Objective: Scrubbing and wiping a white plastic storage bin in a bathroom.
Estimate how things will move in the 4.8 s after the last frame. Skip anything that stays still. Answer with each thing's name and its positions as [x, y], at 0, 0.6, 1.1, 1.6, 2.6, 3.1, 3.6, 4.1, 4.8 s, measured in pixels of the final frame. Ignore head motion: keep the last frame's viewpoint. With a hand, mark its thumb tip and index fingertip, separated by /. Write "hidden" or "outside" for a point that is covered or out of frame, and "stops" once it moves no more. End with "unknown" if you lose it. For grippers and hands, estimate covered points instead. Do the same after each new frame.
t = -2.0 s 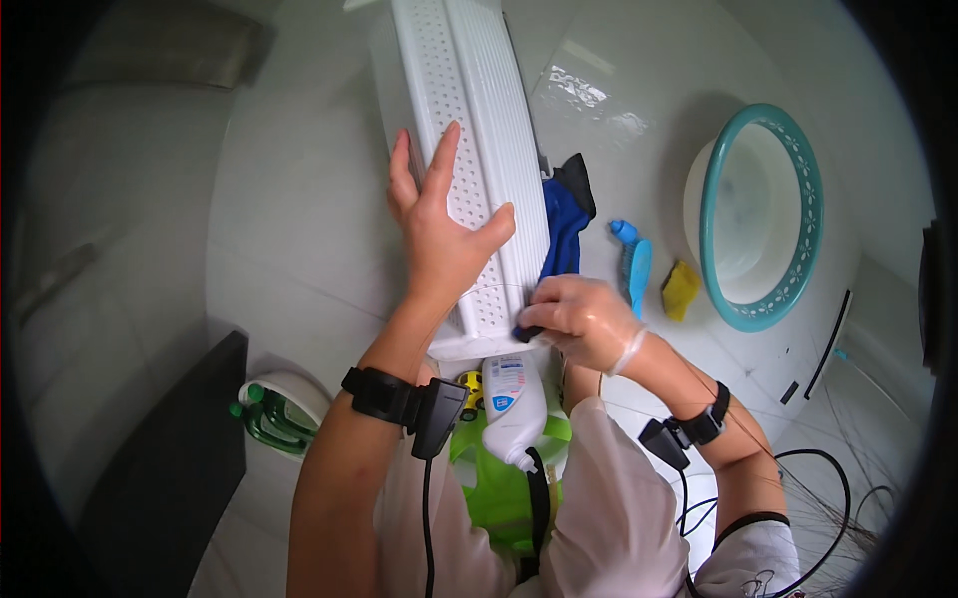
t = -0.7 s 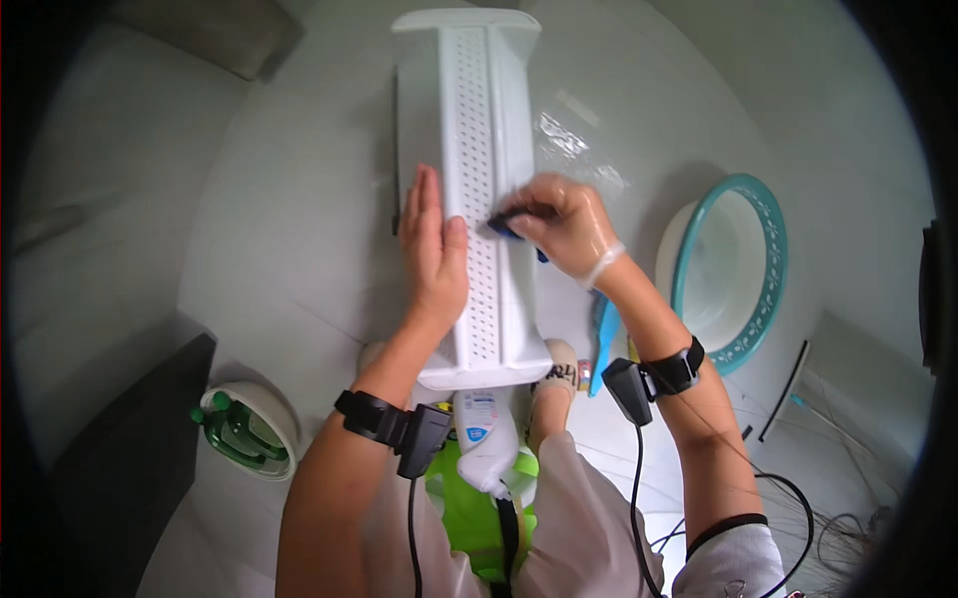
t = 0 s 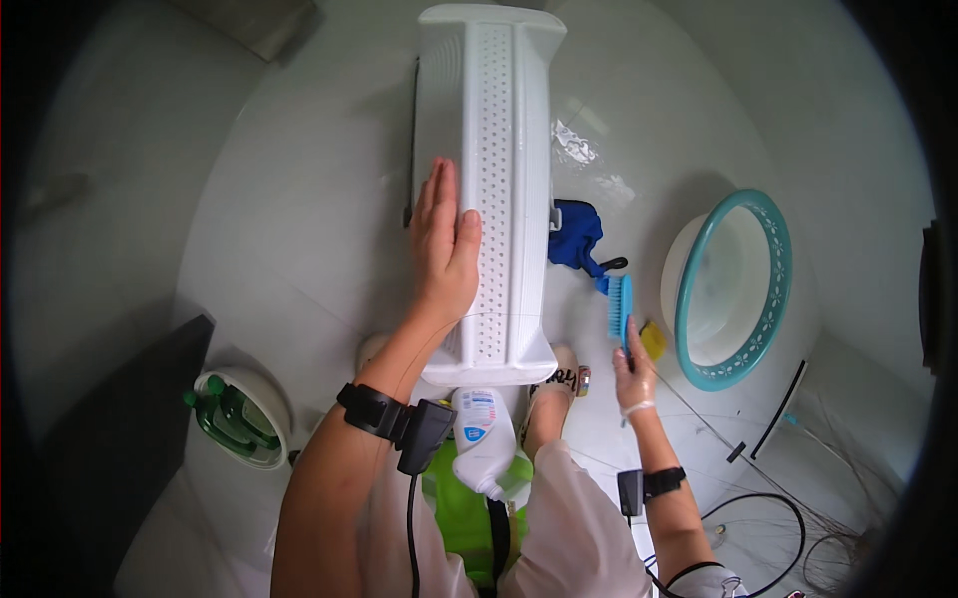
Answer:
light blue scrub brush: [620, 311] [523, 289] [514, 368] [522, 362] [518, 290] [524, 256] [530, 350] [535, 348] [517, 286]
right hand: [620, 350]/[631, 317] [559, 348]/[541, 296] [555, 416]/[525, 380] [563, 403]/[536, 379] [567, 345]/[537, 303] [567, 313]/[544, 263] [577, 398]/[545, 363] [589, 390]/[555, 358] [563, 335]/[530, 295]

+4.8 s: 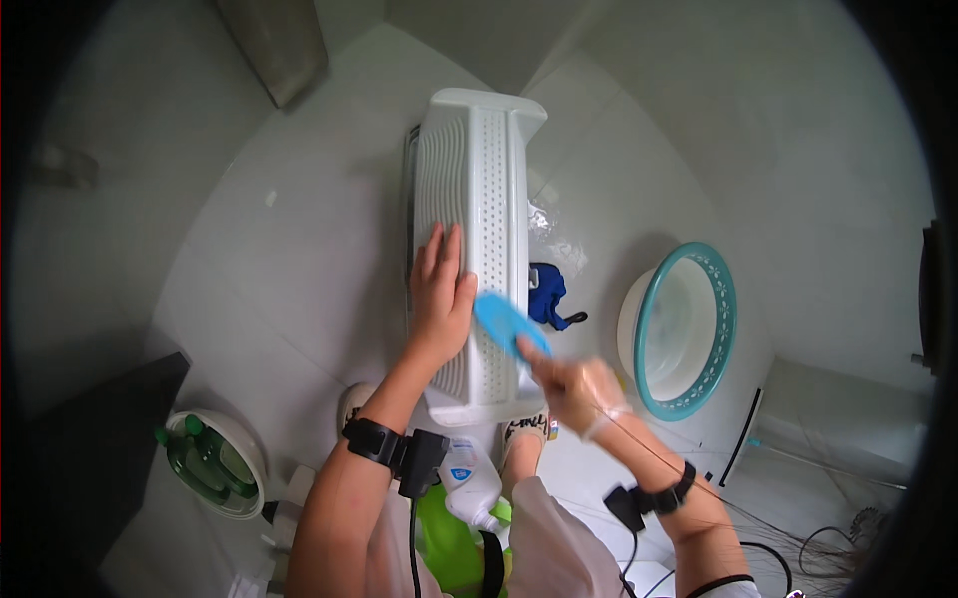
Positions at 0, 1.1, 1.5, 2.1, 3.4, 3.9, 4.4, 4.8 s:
light blue scrub brush: [510, 327] [569, 211] [599, 181] [511, 215] [536, 67] [571, 99] [586, 342] [591, 397]
left hand: [468, 276]/[454, 228] [459, 262]/[453, 225] [492, 328]/[453, 230] unknown
right hand: [544, 372]/[516, 338] [530, 269]/[514, 223] [530, 255]/[519, 212] [519, 304]/[503, 269] [524, 162]/[511, 129] [525, 184]/[512, 152] [554, 384]/[544, 345] [579, 423]/[587, 400]

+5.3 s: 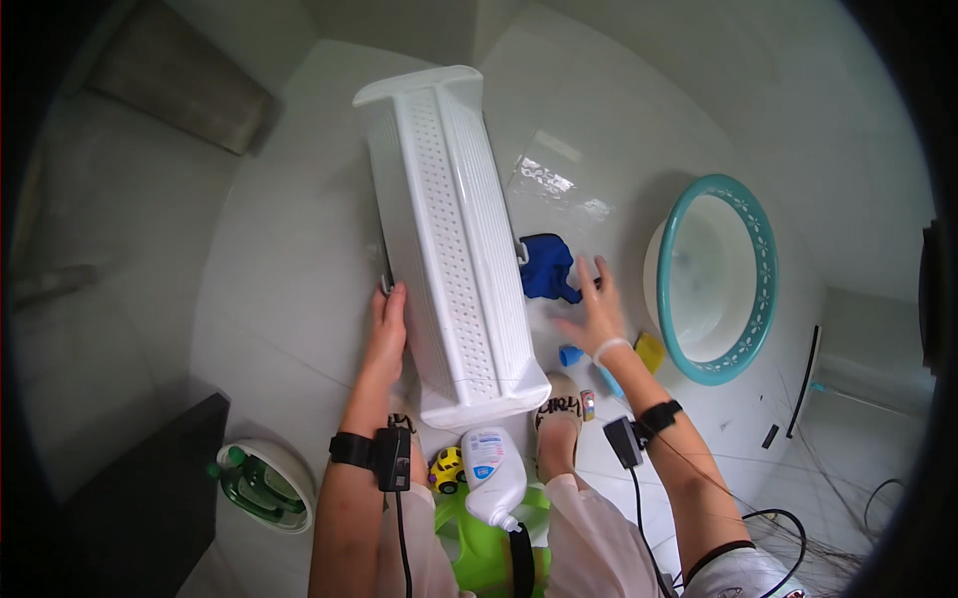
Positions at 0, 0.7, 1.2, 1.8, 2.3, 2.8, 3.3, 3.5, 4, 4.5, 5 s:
dark blue cloth: [548, 266] [472, 402] [433, 210] [441, 190] [427, 142] [516, 412] [482, 416] [530, 407] [432, 425] [583, 351] [549, 348]
left hand: [397, 284]/[396, 282] [442, 280]/[396, 236] [437, 287]/[398, 245] [475, 320]/[405, 248] [465, 306]/[397, 243] [467, 302]/[399, 242] [458, 299]/[398, 241] [459, 299]/[398, 243] [440, 297]/[391, 243] [448, 301]/[395, 240] [444, 305]/[394, 241]
right hand: [566, 315]/[582, 256] [502, 433]/[479, 387] [450, 238]/[437, 191] [460, 220]/[448, 176] [440, 157]/[436, 120] [549, 426]/[513, 416] [510, 430]/[484, 419] [548, 419]/[527, 407] [451, 444]/[442, 436] [585, 364]/[587, 330] [550, 357]/[551, 330]

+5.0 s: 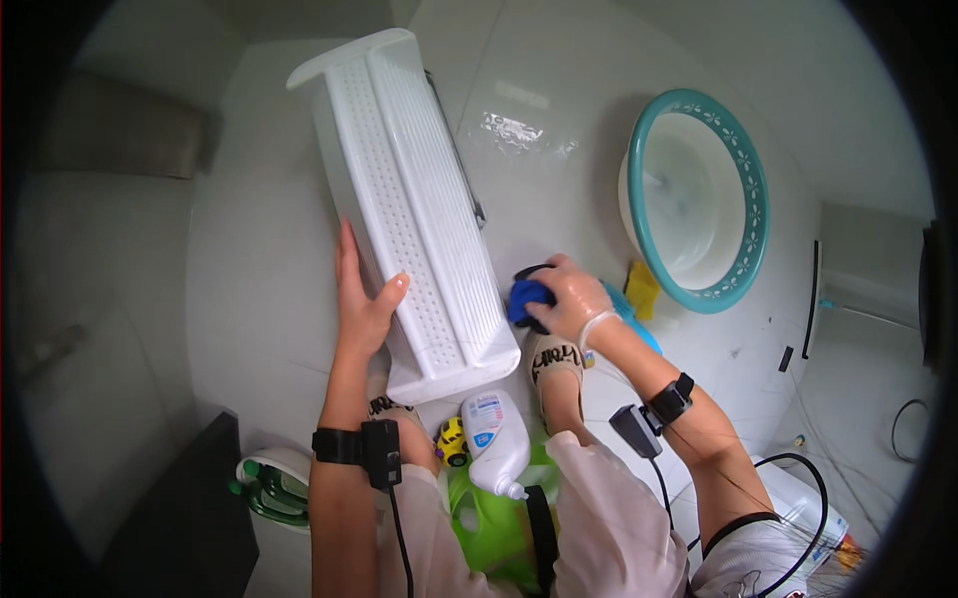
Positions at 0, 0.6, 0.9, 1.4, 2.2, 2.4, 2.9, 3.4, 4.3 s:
white plastic storage bin: [407, 217] [376, 228] [370, 230] [362, 215] [312, 173] [333, 148] [398, 213] [406, 223] [415, 235]
dark blue cloth: [528, 299] [552, 299] stops
left hand: [404, 276]/[346, 222] [335, 306]/[324, 259] [317, 314]/[312, 267] [334, 320]/[319, 268] [338, 315]/[306, 256] [292, 303]/[279, 265] [204, 337]/[215, 292] [278, 314]/[248, 292] [277, 351]/[265, 313]
right hand: [533, 308]/[530, 279] [466, 256]/[460, 268] [477, 258]/[465, 250] [494, 269]/[483, 245] [510, 279]/[507, 258] [516, 268]/[501, 249] [526, 275]/[510, 266] [521, 279]/[506, 269] [691, 258]/[702, 244]

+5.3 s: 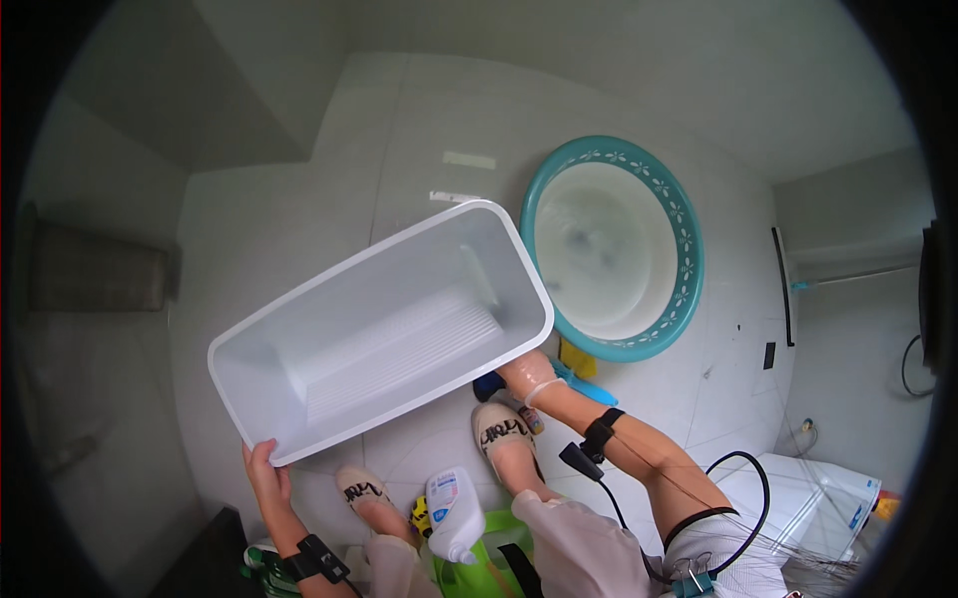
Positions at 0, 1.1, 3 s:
dark blue cloth: [491, 384] [595, 228] [249, 333]
left hand: [271, 442]/[258, 417] [275, 451]/[262, 426] [263, 410]/[253, 392]
right hand: [505, 376]/[488, 354] [583, 258]/[589, 221] [267, 340]/[247, 338]

